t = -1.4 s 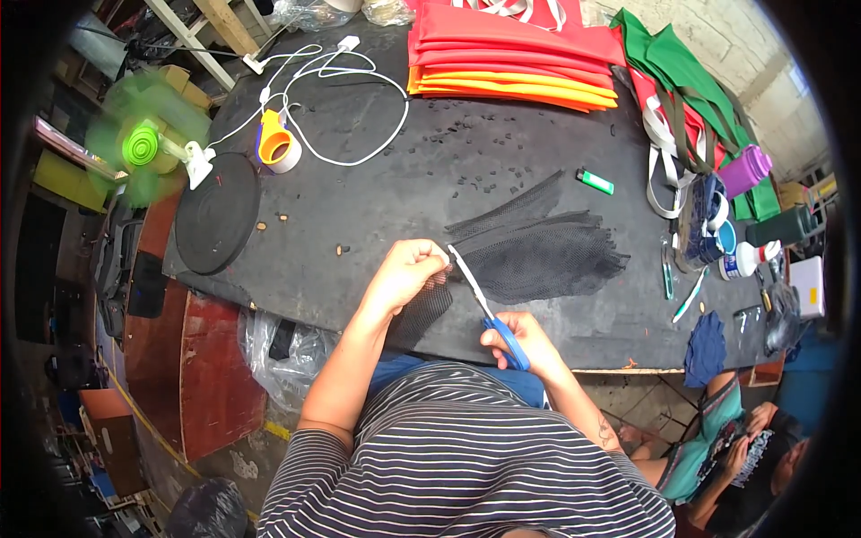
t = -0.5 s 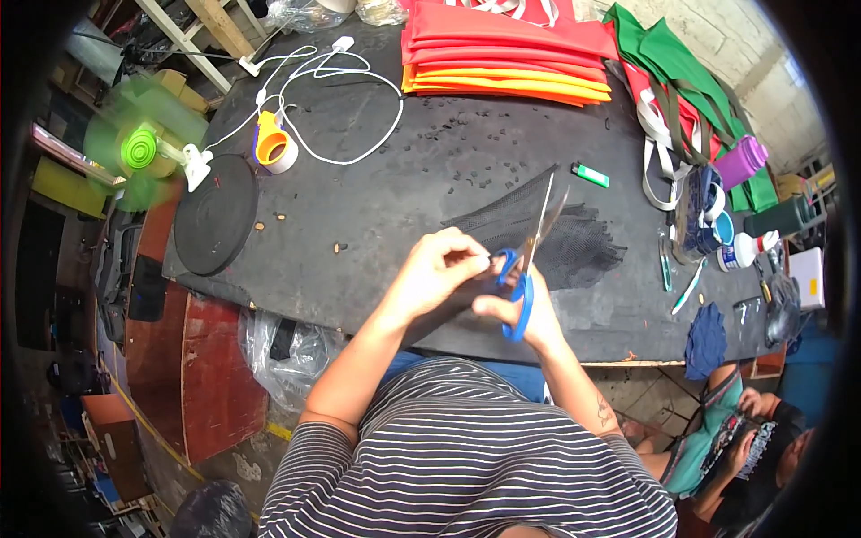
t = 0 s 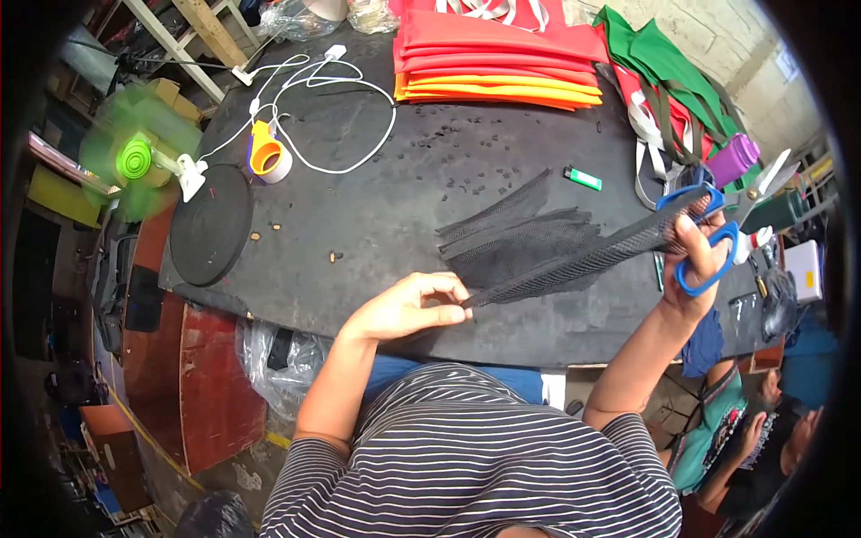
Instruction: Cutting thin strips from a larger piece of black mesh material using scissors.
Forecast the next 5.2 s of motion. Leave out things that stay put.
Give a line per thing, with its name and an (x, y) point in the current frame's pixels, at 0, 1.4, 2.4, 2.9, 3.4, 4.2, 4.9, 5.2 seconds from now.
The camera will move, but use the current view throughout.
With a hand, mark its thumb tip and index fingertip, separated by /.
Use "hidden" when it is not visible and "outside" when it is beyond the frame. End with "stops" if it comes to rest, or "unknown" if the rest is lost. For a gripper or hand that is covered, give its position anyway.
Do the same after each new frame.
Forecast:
blue-handled scissors: (721, 215) (480, 303) (525, 245) (476, 298) (478, 299) (675, 210) (494, 321) (488, 311)
long black mesh strip: (572, 265) (374, 324) (469, 280) (422, 300) (423, 301) (555, 272) (424, 314) (421, 316)
left hand: (464, 314)/(466, 308) (433, 270)/(430, 266) (466, 253)/(468, 240) (428, 240)/(429, 234) (427, 244)/(430, 238) (464, 302)/(466, 299) (438, 257)/(440, 262) (439, 260)/(440, 266)
right hand: (685, 223)/(693, 199) (474, 322)/(485, 333) (485, 282)/(500, 266) (469, 326)/(476, 324) (465, 321)/(479, 323) (635, 212)/(646, 198) (495, 342)/(503, 349) (485, 328)/(495, 339)

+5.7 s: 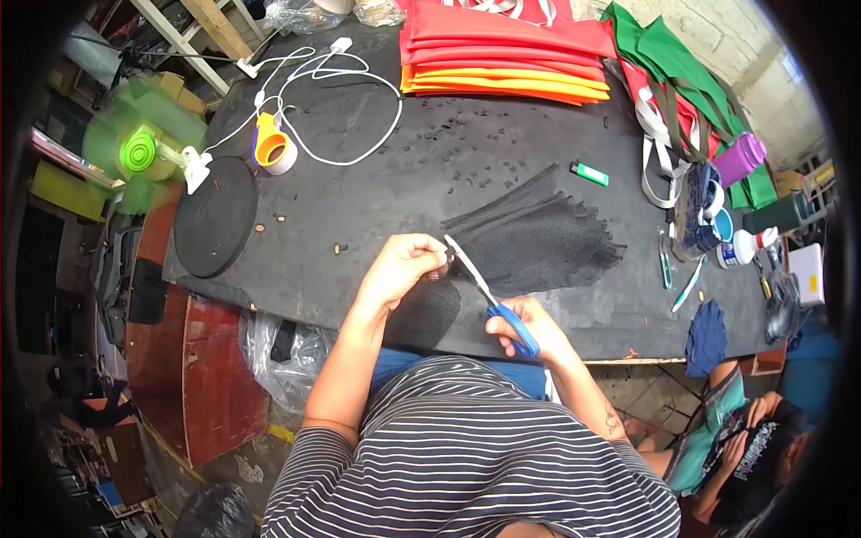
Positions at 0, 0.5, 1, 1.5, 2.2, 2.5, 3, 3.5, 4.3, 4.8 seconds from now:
blue-handled scissors: (492, 301) (488, 306) (493, 300) (696, 199) (605, 234) (501, 318) (485, 302) (480, 304) (546, 236) (717, 216)
long black mesh strip: (428, 309) (426, 308) (427, 309) (561, 257) (424, 300) (422, 304) (420, 308) (420, 310) (465, 303) (565, 268)
left hand: (445, 257)/(446, 260) (444, 256)/(441, 254) (446, 256)/(444, 251) (479, 311)/(478, 307) (447, 251)/(451, 257) (443, 249)/(448, 255) (444, 250)/(452, 256) (439, 249)/(446, 254) (495, 259)/(490, 250) (459, 287)/(465, 289)
right hand: (483, 324)/(499, 332) (482, 330)/(492, 334) (481, 326)/(496, 328) (657, 196)/(667, 186) (579, 245)/(582, 251) (501, 340)/(500, 350) (478, 319)/(485, 332) (473, 325)/(478, 332) (498, 265)/(514, 252) (679, 209)/(690, 199)

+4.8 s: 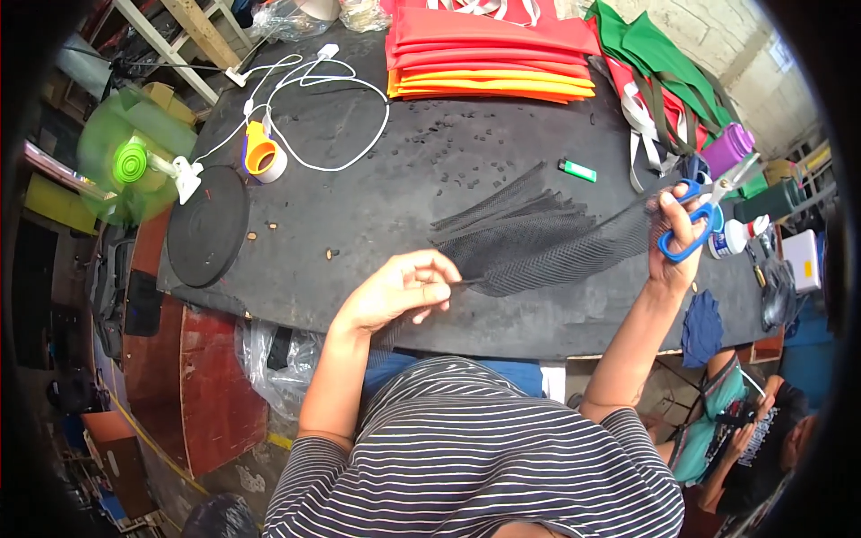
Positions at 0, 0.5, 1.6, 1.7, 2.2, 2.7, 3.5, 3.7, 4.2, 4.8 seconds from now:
blue-handled scissors: (705, 204) (593, 219) (535, 205) (557, 203) (612, 188) (483, 319) (472, 300) stops
long black mesh strip: (554, 264) (486, 266) (473, 247) (475, 249) (418, 302) (410, 305) stops
left hand: (449, 287)/(455, 288) (442, 258)/(439, 260) (455, 259)/(463, 260) (450, 262)/(461, 263) (439, 251)/(444, 259) (432, 246)/(437, 252) (427, 248)/(434, 254) (428, 249)/(433, 255) (430, 250)/(430, 260) (428, 250)/(428, 261)
right hand: (666, 200)/(677, 189) (556, 239)/(569, 231) (528, 233)/(531, 213) (542, 223)/(548, 206) (590, 188)/(597, 198) (482, 340)/(484, 348) (467, 314)/(469, 330) (463, 313)/(469, 328) (462, 322)/(473, 332) (462, 325)/(474, 332)

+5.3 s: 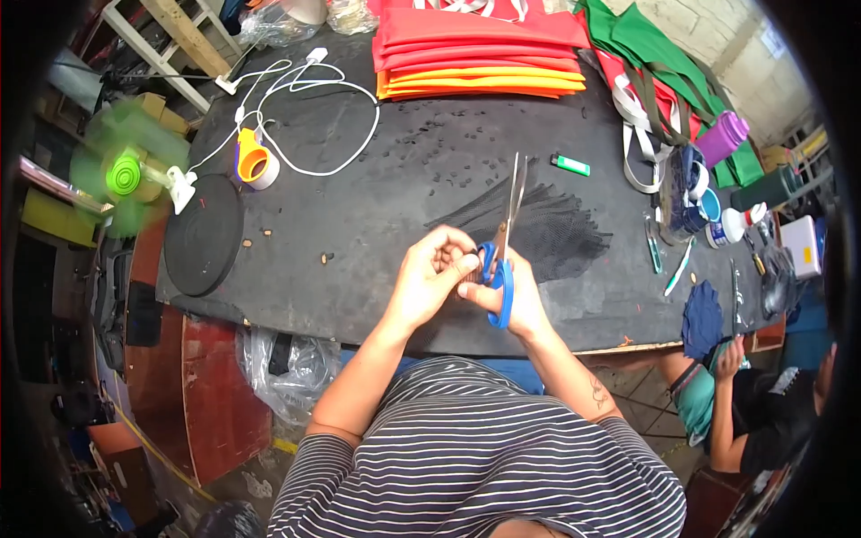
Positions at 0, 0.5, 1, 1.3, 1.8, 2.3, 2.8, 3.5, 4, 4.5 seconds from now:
blue-handled scissors: (502, 252) (721, 203) (686, 193) (671, 196) (684, 205) (571, 234) (485, 300) (482, 290) (479, 294) (489, 277)
long black mesh strip: (464, 289) (575, 267) (547, 239) (532, 230) (549, 260) (442, 250) (419, 265) (415, 269) (413, 271) (402, 302)
left hand: (477, 261)/(472, 256) (457, 317)/(466, 305) (437, 275)/(437, 269) (424, 258)/(417, 252) (438, 281)/(442, 284) (421, 247)/(423, 250) (423, 247)/(428, 249) (424, 245)/(432, 249) (426, 244)/(423, 253) (439, 247)/(438, 250)
right hand: (461, 291)/(479, 267) (674, 209)/(686, 183) (643, 209)/(653, 189) (629, 214)/(639, 195) (639, 228)/(649, 204) (556, 253)/(551, 255) (484, 317)/(495, 328) (476, 312)/(489, 319) (473, 320)/(482, 320) (476, 307)/(490, 305)

